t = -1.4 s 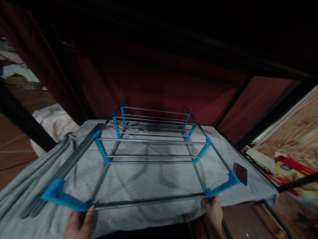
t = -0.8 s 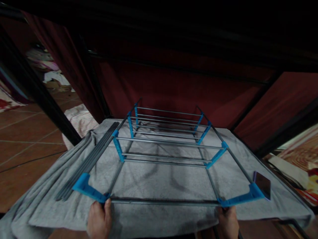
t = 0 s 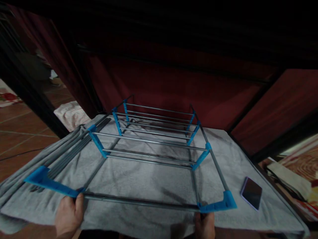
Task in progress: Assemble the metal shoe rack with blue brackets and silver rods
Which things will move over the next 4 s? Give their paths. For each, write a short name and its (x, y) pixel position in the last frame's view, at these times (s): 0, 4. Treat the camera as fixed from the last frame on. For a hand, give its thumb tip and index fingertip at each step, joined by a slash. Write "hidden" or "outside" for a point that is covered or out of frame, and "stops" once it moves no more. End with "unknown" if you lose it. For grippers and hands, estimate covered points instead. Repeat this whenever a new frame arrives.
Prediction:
metal shoe rack with blue brackets: (149, 147) (134, 149)

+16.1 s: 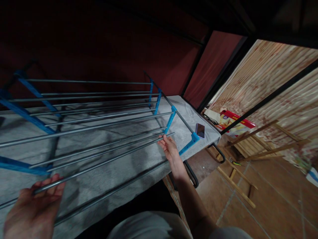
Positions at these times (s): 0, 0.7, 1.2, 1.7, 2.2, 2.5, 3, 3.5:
silver metal rod: (102, 164) (125, 155) (113, 155) (107, 150) (131, 130) (98, 170) (102, 165) (105, 166)
right hand: (164, 136)/(166, 139) (170, 142)/(170, 141) (165, 144)/(166, 139) (149, 147)/(150, 143) (135, 152)/(136, 152) (157, 139)/(158, 134) (165, 133)/(166, 135) (173, 129)/(168, 131)

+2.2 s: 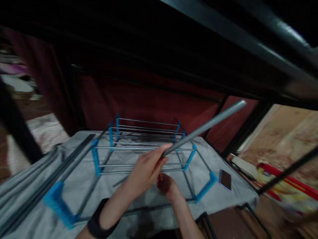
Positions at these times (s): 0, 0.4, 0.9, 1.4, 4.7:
silver metal rod: (166, 152) (140, 175) (140, 175) (139, 178) (140, 183)
left hand: (167, 159)/(173, 147) (161, 169)/(165, 163) (150, 175)/(150, 174) (136, 182)/(136, 182) unknown
right hand: (161, 175)/(161, 175) (181, 166)/(182, 162) (187, 165)/(188, 167) (195, 164)/(190, 165) (193, 160)/(192, 163)

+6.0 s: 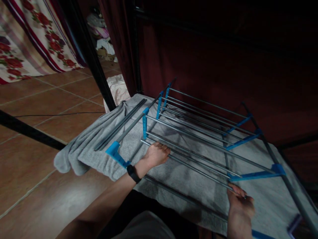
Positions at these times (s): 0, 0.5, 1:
left hand: (167, 155)/(166, 154) (167, 156)/(165, 155) (173, 159)/(167, 155)

